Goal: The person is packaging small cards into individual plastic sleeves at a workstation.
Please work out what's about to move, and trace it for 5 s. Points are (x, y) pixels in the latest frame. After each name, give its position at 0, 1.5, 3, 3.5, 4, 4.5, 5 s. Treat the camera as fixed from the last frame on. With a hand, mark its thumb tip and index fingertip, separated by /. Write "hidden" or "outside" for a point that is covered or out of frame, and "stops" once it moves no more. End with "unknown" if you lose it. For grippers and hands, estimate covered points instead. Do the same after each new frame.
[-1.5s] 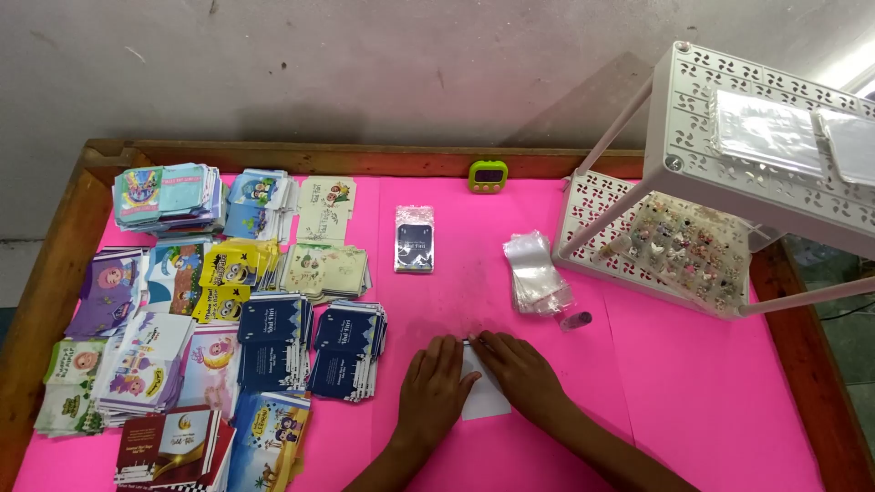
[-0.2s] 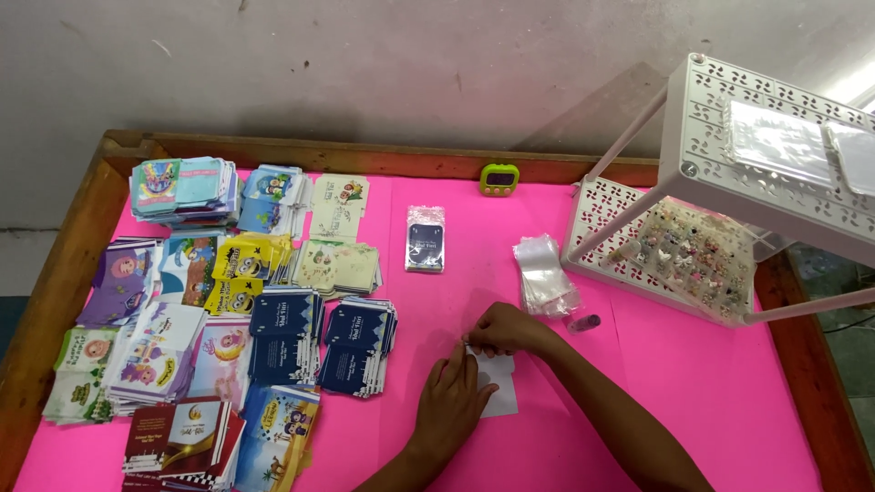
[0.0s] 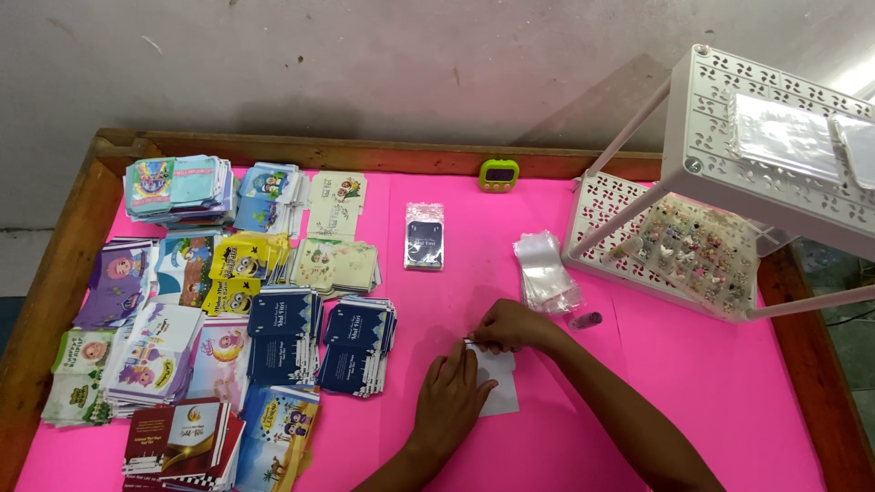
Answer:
navy blue card envelope: (494, 380) (496, 381) (480, 352) (479, 338) (487, 334) (476, 333) (472, 331)
left hand: (496, 382)/(471, 351) (477, 365)/(466, 349) (443, 334)/(442, 339) (455, 344)/(453, 339) stops
right hand: (470, 337)/(489, 351) (495, 343)/(497, 330) (495, 363)/(488, 355) (492, 357)/(498, 341) (492, 347)/(511, 302) (487, 352)/(496, 312) (489, 351)/(496, 317)

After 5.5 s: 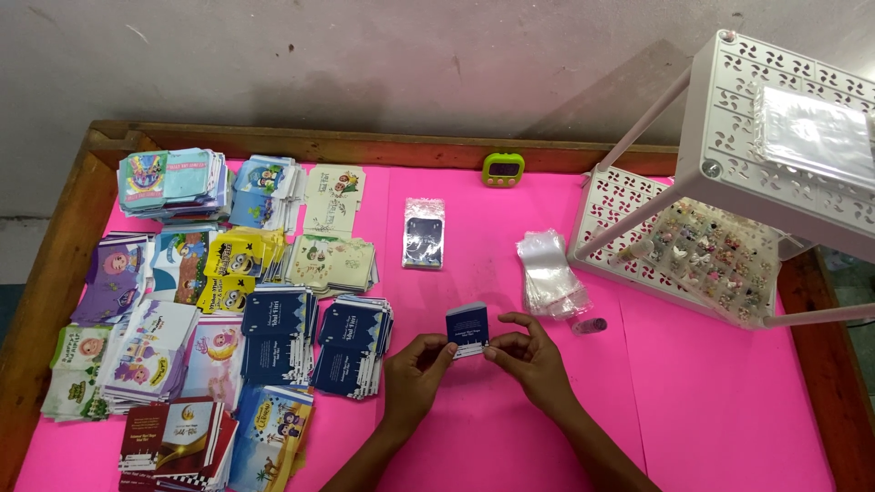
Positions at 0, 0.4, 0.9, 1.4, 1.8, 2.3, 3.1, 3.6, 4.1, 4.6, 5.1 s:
navy blue card envelope: (468, 331) (468, 331) (468, 333) (473, 382) (475, 386) (455, 337) (478, 388) (480, 393) (483, 394) (483, 393) (479, 388)
left hand: (454, 350)/(452, 342) (455, 350)/(453, 344) (456, 351)/(455, 348) (466, 356)/(461, 356) (469, 360)/(468, 362) (438, 349)/(432, 347) (472, 364)/(473, 358) (471, 365)/(478, 357) (473, 367)/(479, 357) (471, 363)/(478, 353) (469, 359)/(474, 354)
right hand: (488, 353)/(498, 321) (489, 354)/(501, 327) (492, 351)/(490, 327) (476, 366)/(467, 361) (479, 368)/(475, 372) (491, 356)/(487, 358) (480, 365)/(475, 369) (477, 363)/(473, 372) (478, 363)/(477, 377) (478, 360)/(477, 375) (477, 360)/(472, 370)

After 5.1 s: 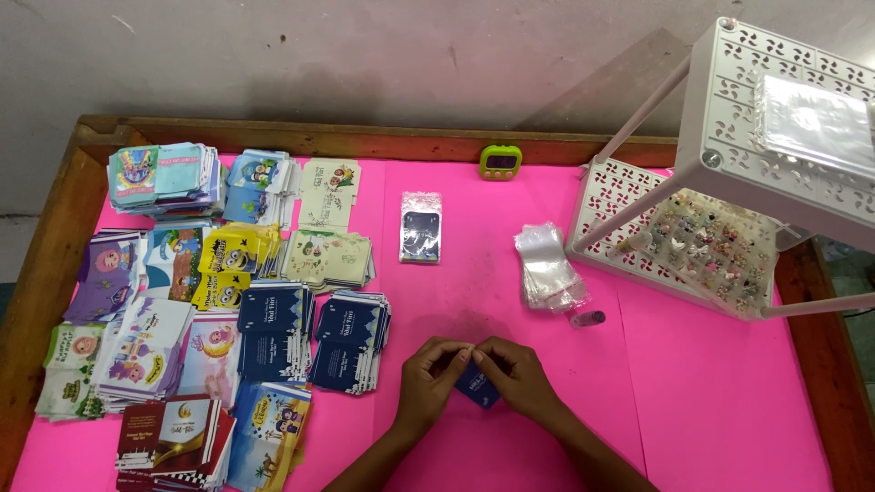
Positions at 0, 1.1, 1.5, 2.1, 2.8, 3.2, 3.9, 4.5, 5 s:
navy blue card envelope: (477, 383) (473, 385) (453, 369) (461, 374) (464, 344) (477, 333) (458, 318) (472, 330) (487, 339)
left hand: (467, 353)/(472, 349) (468, 354)/(469, 357) (437, 335)/(439, 337) (453, 344)/(455, 345) (432, 331)/(439, 333) (457, 346)/(452, 341) (446, 341)/(438, 326) (460, 348)/(451, 319) (479, 364)/(471, 333)
right hand: (475, 355)/(471, 365) (475, 359)/(472, 366) (478, 366)/(474, 370) (469, 358)/(467, 361) (485, 345)/(491, 347) (473, 355)/(487, 321) (524, 322)/(537, 299) (518, 314)/(541, 284) (526, 312)/(547, 282)

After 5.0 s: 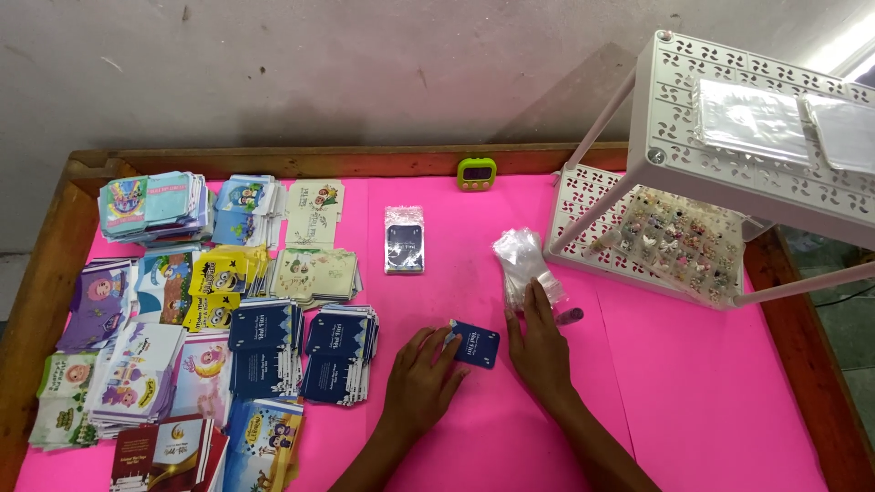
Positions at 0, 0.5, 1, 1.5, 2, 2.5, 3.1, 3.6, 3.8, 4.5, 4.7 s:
navy blue card envelope: (472, 343) (473, 341) (469, 344) (479, 332) (465, 344) (462, 348) (461, 349) (461, 351) (451, 342) (454, 335) (450, 333)
clear plastic sleeve: (525, 272) (431, 332) (407, 325) (407, 325) (416, 333) (417, 327) (419, 332) (431, 341) (437, 335) (445, 330) (445, 328)
left hand: (466, 368)/(457, 338) (427, 342)/(422, 314) (421, 337)/(420, 317) (417, 337)/(415, 315) (425, 341)/(424, 318) (430, 341)/(437, 330) (429, 342)/(426, 317) (441, 351)/(443, 325) (435, 347)/(433, 324) (428, 344)/(429, 332) (436, 348)/(434, 328)
right hand: (509, 315)/(528, 285) (459, 378)/(439, 350) (468, 356)/(480, 327) (490, 337)/(491, 326) (476, 349)/(482, 332) (471, 352)/(478, 336) (469, 354)/(477, 338) (467, 356)/(473, 339) (470, 354)/(478, 329) (476, 350)/(490, 327) (477, 350)/(489, 327)

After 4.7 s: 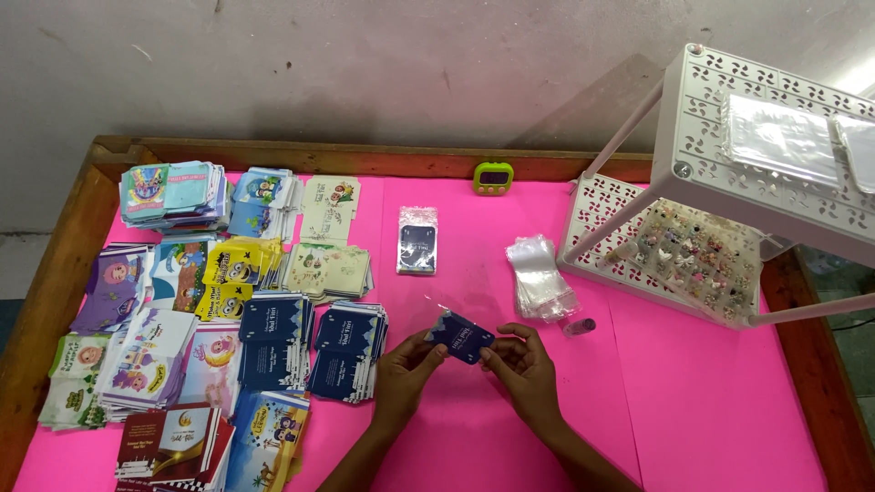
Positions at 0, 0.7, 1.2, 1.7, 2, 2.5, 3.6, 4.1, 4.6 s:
navy blue card envelope: (459, 336) (457, 336) (465, 332) (465, 333) (463, 331) (466, 335) (469, 353) (474, 360) (479, 365)
clear plastic sleeve: (454, 331) (455, 334) (465, 331) (465, 332) (463, 330) (466, 332) (469, 343) (474, 351) (479, 356)
left hand: (445, 350)/(443, 330) (457, 359)/(454, 359) (442, 347)/(440, 329) (435, 346)/(434, 334) (440, 348)/(439, 339) (437, 345)/(437, 334) (464, 367)/(464, 356) (467, 371)/(464, 366) (473, 375)/(470, 375)
right hand: (485, 355)/(498, 332) (482, 359)/(497, 333) (491, 351)/(509, 324) (490, 353)/(506, 324) (490, 351)/(509, 323) (491, 350)/(510, 319) (479, 362)/(475, 357) stops

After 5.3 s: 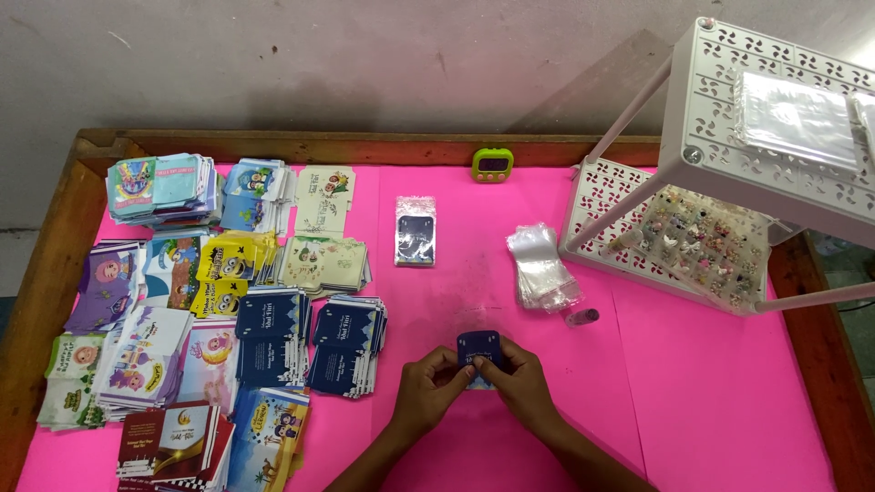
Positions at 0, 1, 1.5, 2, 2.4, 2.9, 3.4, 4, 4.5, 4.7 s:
navy blue card envelope: (479, 359) (482, 360) (482, 360) (484, 360) (474, 352) (460, 351) (478, 330) (471, 325) (470, 327) (493, 345)
clear plastic sleeve: (479, 350) (482, 351) (482, 351) (484, 351) (474, 342) (460, 342) (478, 321) (471, 315) (472, 316) (494, 338)
left hand: (474, 370)/(469, 371) (474, 370)/(469, 371) (474, 370)/(468, 374) (474, 371)/(470, 372) (468, 364)/(464, 365) (462, 356)/(457, 345) (455, 355)/(455, 351) (452, 351)/(451, 343) (453, 351)/(451, 348) (470, 366)/(467, 366)
right hand: (476, 360)/(471, 344) (478, 360)/(471, 346) (478, 359)/(473, 344) (479, 361)/(474, 345) (474, 360)/(471, 344) (473, 361)/(472, 357) (486, 344)/(486, 348) (486, 347)/(493, 351) (492, 344)/(490, 340) (477, 359)/(483, 353)

